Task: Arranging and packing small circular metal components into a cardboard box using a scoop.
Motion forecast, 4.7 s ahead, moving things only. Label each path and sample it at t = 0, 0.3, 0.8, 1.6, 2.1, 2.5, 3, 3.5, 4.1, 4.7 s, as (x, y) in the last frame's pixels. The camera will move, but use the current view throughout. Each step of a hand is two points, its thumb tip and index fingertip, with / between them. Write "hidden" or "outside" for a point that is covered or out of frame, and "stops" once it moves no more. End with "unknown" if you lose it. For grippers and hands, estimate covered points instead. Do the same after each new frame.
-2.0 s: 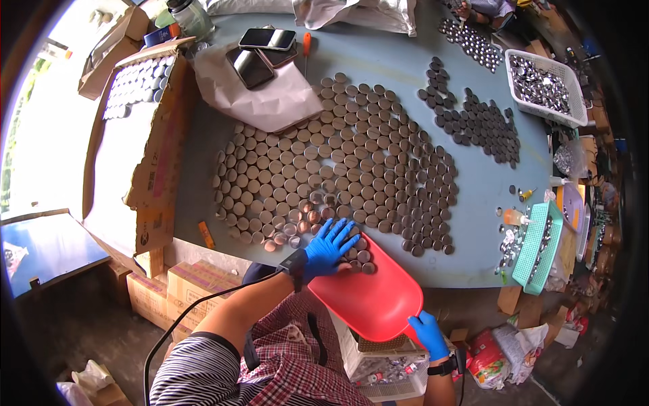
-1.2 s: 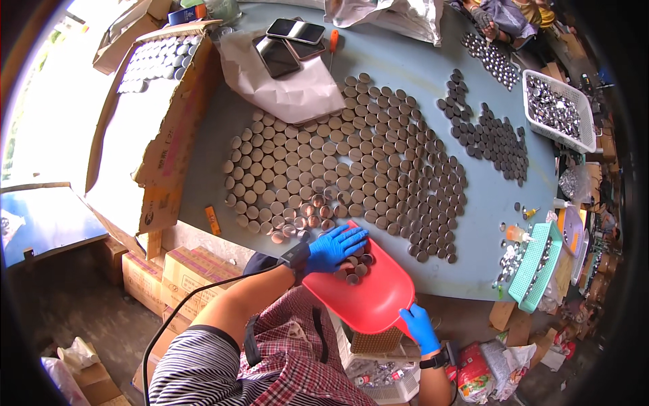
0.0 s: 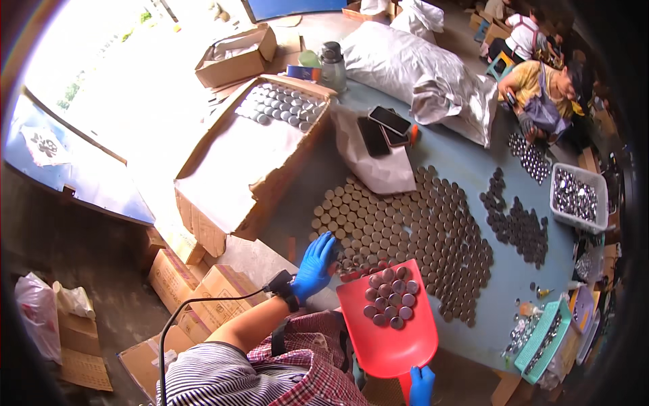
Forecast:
red plastic scoop: (389, 323) (328, 260) (241, 177) (231, 174) (200, 190) (177, 184) (204, 177) (213, 178) (213, 182) (234, 180)
batch of round metal caps: (390, 297) (339, 225) (264, 162) (275, 135) stops
left hand: (330, 263)/(331, 238) (249, 202)/(237, 177) (231, 205)/(229, 181) (235, 205)/(234, 182) (227, 203)/(228, 187) (248, 220)/(251, 203) (257, 225)/(261, 208) (251, 228)/(255, 213) (254, 226)/(258, 212) (256, 228)/(260, 216)
right hand: (413, 369)/(410, 367) (354, 323)/(350, 320) (242, 213)/(240, 216) (225, 203)/(225, 206) (202, 224)/(200, 228) (188, 231)/(176, 238) (207, 231)/(195, 240) (211, 222)/(202, 231) (211, 222)/(203, 229) (220, 224)/(213, 231)

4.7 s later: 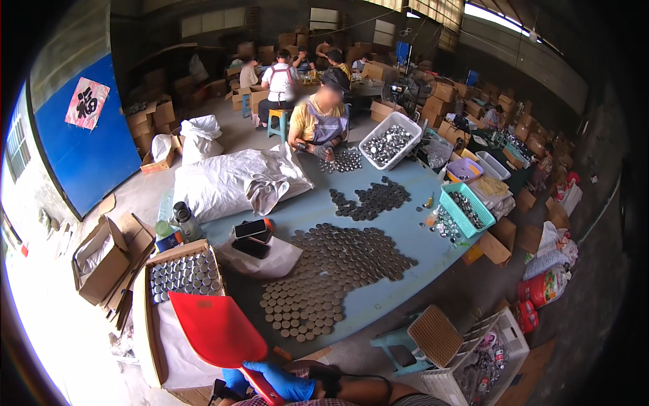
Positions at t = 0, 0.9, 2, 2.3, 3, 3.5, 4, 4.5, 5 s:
red plastic scoop: (220, 332) (218, 332) (368, 285) (364, 282) (381, 262) (385, 250) (278, 309) (246, 320) (302, 297)
left hand: (250, 366)/(243, 357) (244, 363)/(242, 356) (247, 363)/(235, 347) (240, 355)/(231, 342) (77, 346)/(55, 318) (85, 346)/(60, 316) (85, 340)/(59, 310) (81, 335)/(55, 306) (75, 346)/(45, 316)
right hand: (241, 363)/(241, 375) (249, 361)/(244, 372) (375, 298)/(362, 300) (373, 290)/(363, 291) (381, 269)/(379, 268) (386, 258)/(382, 260) (293, 332)/(284, 338) (273, 355)/(264, 358) (323, 338)/(317, 343)

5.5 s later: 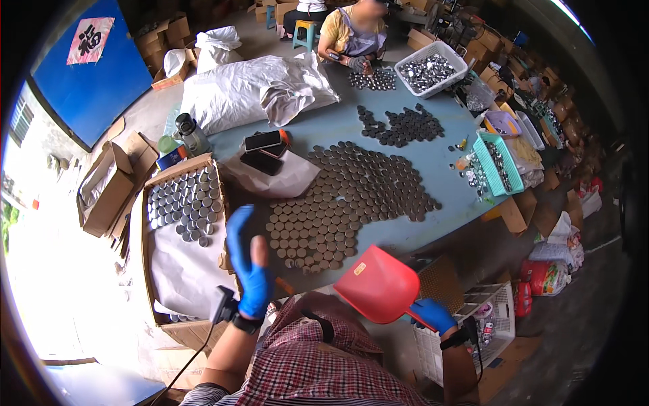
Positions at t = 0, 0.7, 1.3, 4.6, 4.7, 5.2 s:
red plastic scoop: (378, 286) (363, 284) (364, 281) (255, 282) (247, 283) (196, 284)
batch of round metal caps: hidden (333, 257) (336, 265) (234, 252) (227, 255) (181, 271)
left hand: (252, 250)/(236, 225) (350, 268)/(351, 247) (345, 276)/(347, 252) (205, 309)/(188, 296) (203, 313)/(187, 301) (201, 316)/(192, 309)
right hand: (410, 305)/(408, 314) (396, 304)/(395, 312) (401, 298)/(400, 304) (309, 316)/(311, 324) (299, 318)/(302, 326) (235, 288)/(243, 297)

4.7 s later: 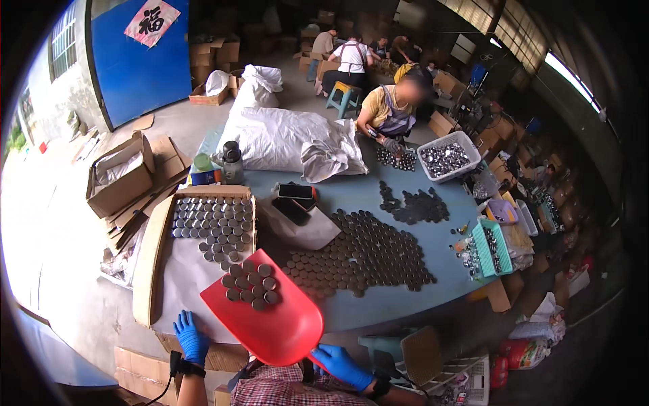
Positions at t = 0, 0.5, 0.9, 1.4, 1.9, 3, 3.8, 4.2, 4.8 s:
red plastic scoop: (269, 313) (213, 301) (204, 284) (223, 303) (250, 318) (341, 312) (337, 342) stops
batch of round metal caps: (251, 283) (199, 284) (181, 267) stops
single round metal cap: hidden hidden hidden (189, 294) (210, 304) (196, 273) stops
batch of round metal caps: hidden hidden hidden hidden hidden hidden (295, 309) (308, 305) (305, 309)
left hand: (203, 330)/(190, 314) (202, 332)/(194, 323) (204, 331)/(195, 323) (198, 336)/(192, 326) (198, 303)/(199, 298) (212, 285)/(208, 272) (275, 329)/(273, 328) (328, 307)/(326, 291) (308, 304)/(299, 288)
right hand: (312, 351)/(311, 360) (256, 315)/(259, 324) (242, 284)/(249, 295) (263, 309)/(270, 319) (298, 337)/(300, 343) (378, 356)/(372, 360) (367, 370)/(366, 375) (366, 366)/(366, 370) (376, 356)/(375, 356)

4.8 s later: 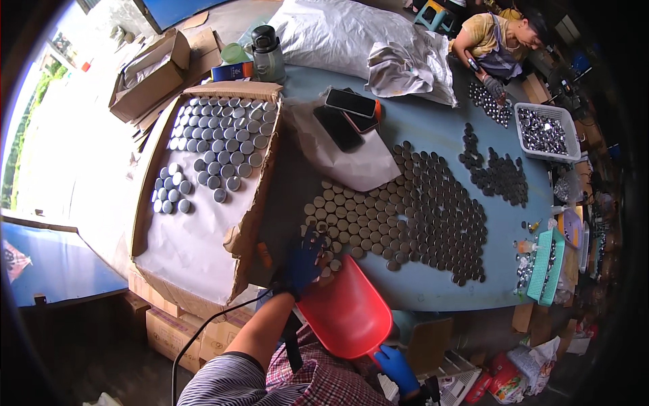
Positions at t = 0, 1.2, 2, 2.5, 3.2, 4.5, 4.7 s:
red plastic scoop: (346, 311) (340, 306) (335, 306) (336, 298) (240, 274) (268, 299) (387, 320)
batch of round metal caps: (322, 260) (329, 278) (323, 277) (320, 272) (231, 230) (179, 208) (179, 208)
left hand: (326, 258)/(320, 235) (333, 271)/(344, 249) (323, 266)/(325, 260) (289, 276)/(288, 258) (165, 243)/(159, 230) (158, 240)/(150, 226) (205, 257)/(200, 233)
right hand: (375, 354)/(375, 350) (370, 342)/(368, 340) (363, 343)/(362, 341) (369, 338)/(366, 339) (289, 349)/(287, 340) outside/(315, 394) (401, 396)/(398, 383)

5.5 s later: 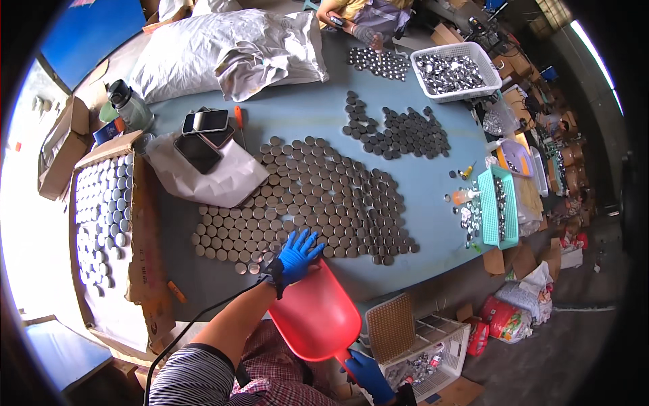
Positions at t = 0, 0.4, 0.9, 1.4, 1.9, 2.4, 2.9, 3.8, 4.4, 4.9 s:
red plastic scoop: (315, 314) (317, 308) (320, 305) (316, 300) (297, 291) (298, 295) (293, 296) (289, 305) (181, 322) (153, 339)
batch of round metal caps: (300, 250) (292, 260) (292, 262) (288, 270) (278, 268) (278, 272) (272, 276) (271, 284) (155, 297) (133, 317)
left hand: (317, 267)/(322, 244) (305, 279)/(312, 254) (305, 271)/(307, 245) (291, 281)/(294, 258) (274, 286)/(269, 258) (270, 284)/(262, 258) (252, 278)/(249, 257) (244, 277)/(246, 258) (106, 304)/(105, 294) (111, 290)/(118, 284)
right hand: (348, 361)/(344, 355) (355, 353)/(350, 346) (362, 349)/(359, 341) (360, 342)/(356, 332) (338, 322)/(337, 318) (335, 326)/(339, 330) (331, 330)/(336, 334) (332, 345)/(332, 346) (248, 372)/(253, 377) (194, 386)/(204, 387)

